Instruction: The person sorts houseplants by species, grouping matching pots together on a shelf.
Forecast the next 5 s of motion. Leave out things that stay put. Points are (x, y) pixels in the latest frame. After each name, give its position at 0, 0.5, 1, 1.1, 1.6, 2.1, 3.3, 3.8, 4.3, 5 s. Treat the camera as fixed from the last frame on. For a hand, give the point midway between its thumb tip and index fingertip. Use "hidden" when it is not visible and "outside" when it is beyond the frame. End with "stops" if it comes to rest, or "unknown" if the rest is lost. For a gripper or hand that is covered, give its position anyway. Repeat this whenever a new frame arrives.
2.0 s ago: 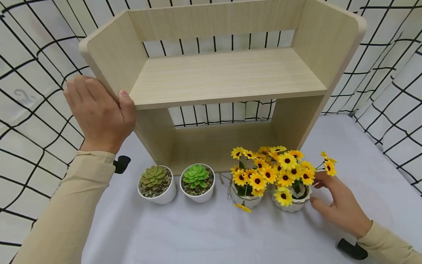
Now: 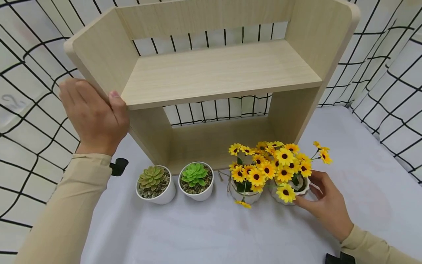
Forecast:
white pot of yellow sunflowers: (291, 178) (291, 178) (298, 171) (300, 171) (309, 160) (320, 139) (311, 49) (275, 26) (254, 19) (246, 18)
right hand: (291, 185) (291, 182) (299, 178) (301, 176) (309, 168) (322, 151) (322, 62) (285, 36) (257, 26) (245, 22)

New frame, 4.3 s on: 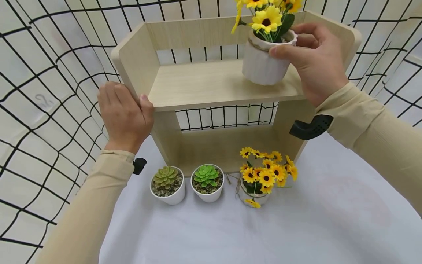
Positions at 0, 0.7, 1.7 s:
white pot of yellow sunflowers: (270, 37) (261, 36) hidden
right hand: (272, 43) (260, 39) unknown

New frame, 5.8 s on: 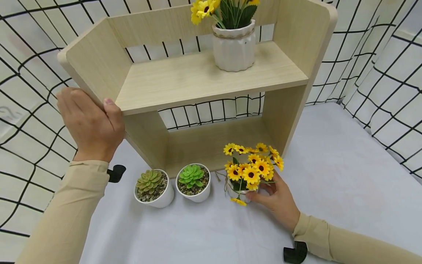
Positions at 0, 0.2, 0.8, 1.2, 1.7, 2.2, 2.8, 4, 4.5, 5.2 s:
white sunflower pot with twine bow: (245, 177) (245, 177) (245, 177) (245, 177) (245, 177) (247, 176) (247, 176) (249, 147) (237, 119) (200, 60)
right hand: (243, 178) (243, 178) (244, 179) (243, 179) (241, 178) (243, 178) (245, 177) (251, 148) (242, 119) (208, 62)

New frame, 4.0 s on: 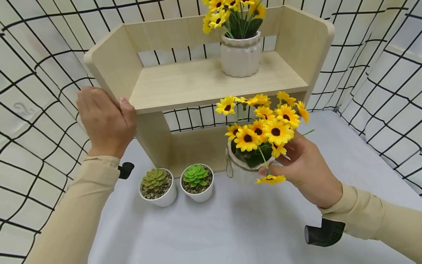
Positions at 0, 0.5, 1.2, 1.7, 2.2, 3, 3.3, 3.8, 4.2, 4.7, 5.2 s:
white sunflower pot with twine bow: (255, 145) (246, 118) (216, 65) (191, 43) (180, 45) (177, 43) stops
right hand: (255, 147) (249, 119) (221, 68) (195, 43) (179, 49) (177, 44) (172, 44) (174, 51) (182, 58) (190, 84) (202, 121)

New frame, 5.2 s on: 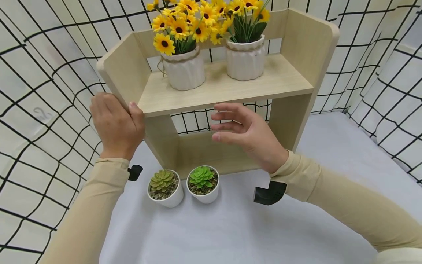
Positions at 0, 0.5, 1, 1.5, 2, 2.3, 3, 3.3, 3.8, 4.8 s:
bright green succulent in white pot: (203, 183) (203, 183) (203, 183) (203, 183) (203, 182) (203, 182) (204, 182) (205, 181) (207, 176) (228, 148)
right hand: (207, 123) (207, 153) (206, 169) (205, 177) (202, 181) (201, 181) (201, 182) (202, 181) (205, 175) (224, 147)

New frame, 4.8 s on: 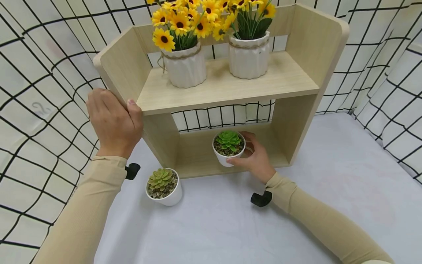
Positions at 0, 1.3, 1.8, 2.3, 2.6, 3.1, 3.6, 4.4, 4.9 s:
bright green succulent in white pot: (229, 147) (249, 136) stops
right hand: (225, 146) (244, 135) (246, 136) (249, 140) (242, 143) (214, 154) (185, 171) (167, 178) (161, 184)

